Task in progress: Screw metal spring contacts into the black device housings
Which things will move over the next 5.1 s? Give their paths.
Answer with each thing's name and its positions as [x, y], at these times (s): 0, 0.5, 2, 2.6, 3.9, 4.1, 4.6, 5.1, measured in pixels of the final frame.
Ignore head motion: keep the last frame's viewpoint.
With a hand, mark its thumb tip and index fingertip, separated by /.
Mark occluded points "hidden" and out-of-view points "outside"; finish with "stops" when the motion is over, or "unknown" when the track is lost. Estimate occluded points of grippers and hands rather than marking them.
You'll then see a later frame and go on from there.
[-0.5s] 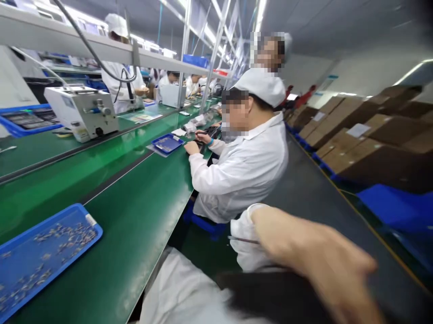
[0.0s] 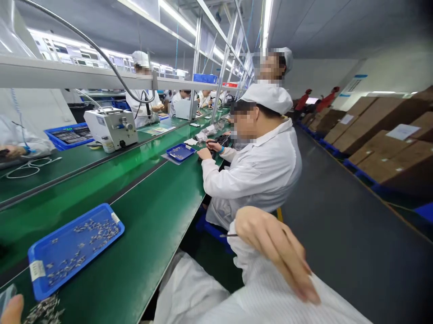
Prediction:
black-handled screwdriver: [236, 236] [152, 256] [125, 244] hidden hidden hidden [90, 220] hidden
small metal spring contact: hidden hidden hidden outside [45, 298] [66, 272] [74, 232] hidden
right hand: [243, 167]/[228, 164] [138, 276]/[134, 283] [85, 279]/[87, 272] [52, 294]/[56, 292] [67, 290]/[58, 291] [71, 275]/[64, 275] [75, 231]/[79, 233] [71, 239]/[79, 241]

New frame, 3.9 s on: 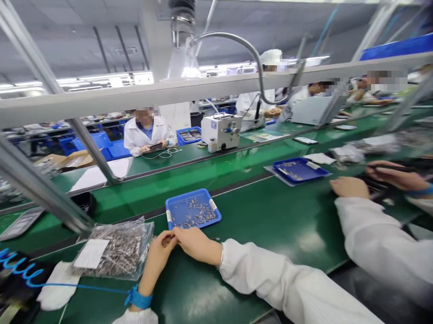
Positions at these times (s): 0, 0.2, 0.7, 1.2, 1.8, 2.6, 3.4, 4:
black-handled screwdriver: hidden hidden [204, 200] hidden hidden hidden [228, 202] [230, 207]
small metal spring contact: [172, 236] [183, 228] [193, 202] hidden hidden [194, 203] [195, 207] [197, 211]
left hand: [181, 237]/[180, 236] [185, 228]/[185, 228] [195, 205]/[189, 194] [195, 209]/[196, 201] [194, 207]/[194, 202] [194, 203]/[194, 203] [192, 198]/[189, 211] [203, 213]/[202, 212]
right hand: [181, 241]/[176, 237] [185, 232]/[181, 229] [194, 202]/[195, 205] [191, 207]/[193, 210] [193, 205]/[197, 209] [196, 204]/[196, 203] [198, 206]/[198, 206] [201, 213]/[201, 214]

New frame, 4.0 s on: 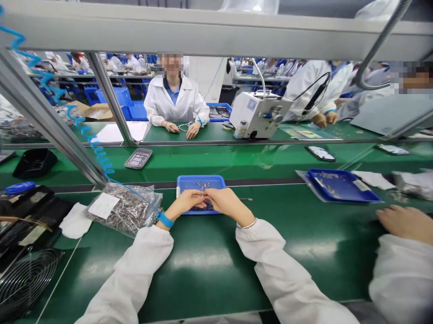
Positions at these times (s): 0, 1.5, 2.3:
left hand: [210, 198]/[209, 197] [208, 191]/[204, 198] [210, 189]/[207, 193]
right hand: [208, 197]/[207, 198] [204, 192]/[205, 194] [205, 182]/[206, 196]

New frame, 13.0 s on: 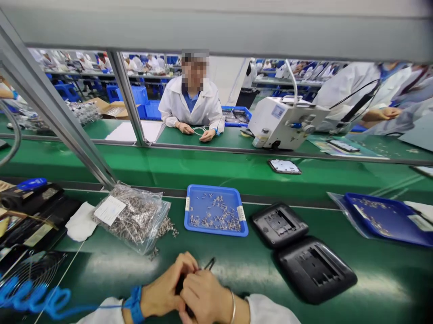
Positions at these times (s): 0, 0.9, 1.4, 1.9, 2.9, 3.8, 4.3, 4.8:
black-handled screwdriver: [208, 265] [191, 282] [203, 272] [215, 263] [193, 245] hidden hidden hidden
right hand: [180, 307]/[183, 304] outside outside [177, 240]/[181, 236] [181, 242]/[182, 247] [183, 240]/[179, 239] [192, 240]/[187, 243] [182, 245]/[180, 240]

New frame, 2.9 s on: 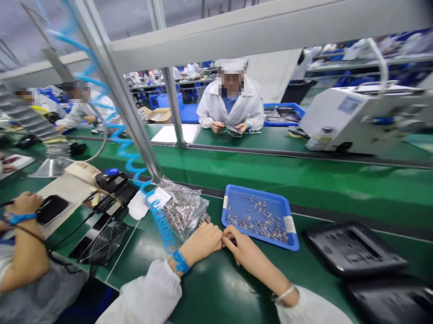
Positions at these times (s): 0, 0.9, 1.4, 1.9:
small metal spring contact: hidden [218, 233] [226, 237] [217, 227]
left hand: [220, 240]/[217, 242] [216, 227]/[212, 242] [224, 238]/[225, 243] [218, 222]/[211, 237]
right hand: [221, 236]/[222, 241] [223, 235]/[218, 233] [232, 236]/[227, 238] [223, 238]/[220, 233]

